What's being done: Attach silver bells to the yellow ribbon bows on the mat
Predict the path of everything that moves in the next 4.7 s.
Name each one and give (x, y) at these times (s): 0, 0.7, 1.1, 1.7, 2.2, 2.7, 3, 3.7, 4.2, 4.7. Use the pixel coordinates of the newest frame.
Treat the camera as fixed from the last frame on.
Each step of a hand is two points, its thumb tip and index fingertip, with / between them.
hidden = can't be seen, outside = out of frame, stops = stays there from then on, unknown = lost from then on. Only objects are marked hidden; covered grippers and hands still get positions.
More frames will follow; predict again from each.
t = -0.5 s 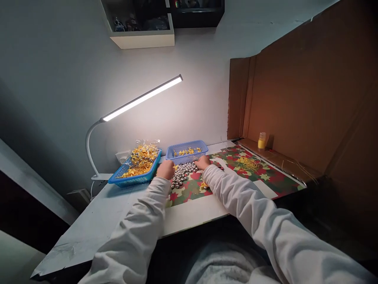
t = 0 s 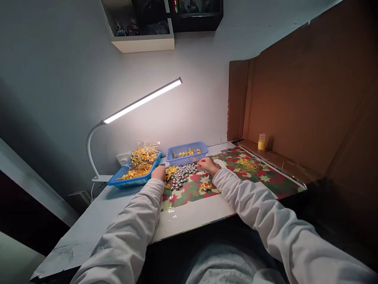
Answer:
left hand: (162, 173)/(165, 174) (161, 160)/(160, 163) (191, 163)/(190, 166) (196, 172)/(193, 173) (194, 170)/(195, 173) (193, 168)/(193, 170) (191, 167)/(191, 168) (198, 168)/(197, 167) (198, 167)/(197, 166) (196, 166)/(195, 165)
right hand: (198, 164)/(199, 167) (197, 164)/(197, 164) (199, 164)/(196, 163) (205, 164)/(202, 166) (199, 167)/(199, 170) (199, 169)/(199, 171) (205, 168)/(202, 170) (198, 166)/(200, 167) stops

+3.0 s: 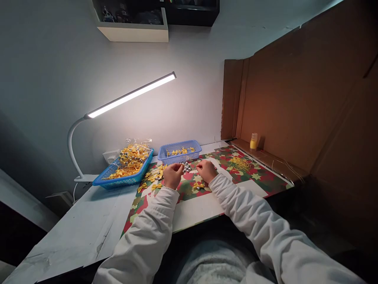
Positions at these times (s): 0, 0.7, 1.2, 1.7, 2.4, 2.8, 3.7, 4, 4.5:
right hand: (198, 167)/(195, 169) (191, 165)/(193, 165) stops

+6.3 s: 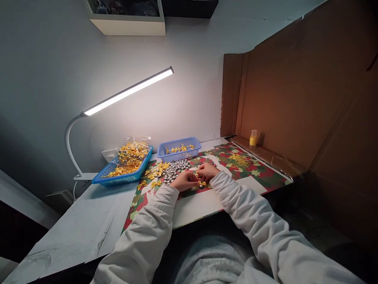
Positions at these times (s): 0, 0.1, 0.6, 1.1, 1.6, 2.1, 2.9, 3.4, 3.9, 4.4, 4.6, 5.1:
yellow ribbon bow: (201, 182) (201, 182) (200, 181) (195, 175) (194, 172) (193, 170) (193, 174) (192, 175) (192, 176) (192, 174) stops
left hand: (200, 183)/(198, 184) (201, 184)/(197, 184) (200, 184)/(195, 183) (197, 175)/(191, 172) (196, 170)/(189, 170) (197, 171)/(189, 169) (196, 176)/(188, 172) (197, 178)/(189, 174) (195, 176)/(188, 173) (193, 174)/(186, 171) stops
right hand: (195, 175)/(199, 174) (195, 175)/(199, 174) (195, 174)/(199, 175) (195, 169)/(195, 173) (195, 170)/(197, 173) (194, 170)/(197, 173) (197, 169)/(196, 173) (194, 172)/(199, 178) (191, 166)/(192, 168) (193, 155)/(194, 157) (189, 151)/(191, 154) (183, 147)/(187, 149)

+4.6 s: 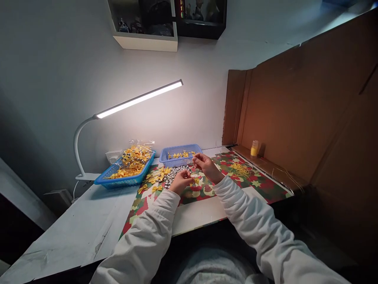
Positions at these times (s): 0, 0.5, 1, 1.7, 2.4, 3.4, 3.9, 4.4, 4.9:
yellow ribbon bow: (195, 180) (194, 179) (190, 169) (197, 178) (194, 171) stops
left hand: (195, 181)/(189, 177) (194, 178)/(186, 176) (188, 170)/(180, 171) (197, 179)/(190, 175) (192, 172)/(184, 172) (192, 173)/(184, 173) (192, 173)/(185, 173) stops
right hand: (193, 158)/(195, 160) (188, 153)/(191, 155) (199, 170)/(201, 172) (202, 167)/(203, 169) (203, 171)/(203, 175) (199, 178)/(199, 181) stops

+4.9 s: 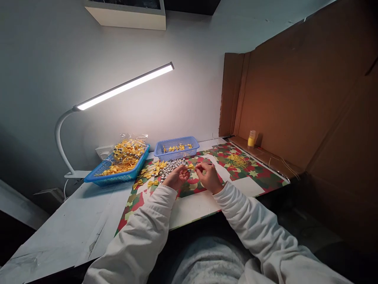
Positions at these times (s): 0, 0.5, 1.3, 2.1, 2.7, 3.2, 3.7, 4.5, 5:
left hand: (188, 169)/(184, 167) (189, 169)/(184, 168) (190, 168)/(184, 168) (190, 167)/(181, 169) (191, 166)/(182, 169) (191, 167)/(189, 159) (191, 167)/(190, 160) (190, 167)/(187, 163) (191, 168)/(188, 164)

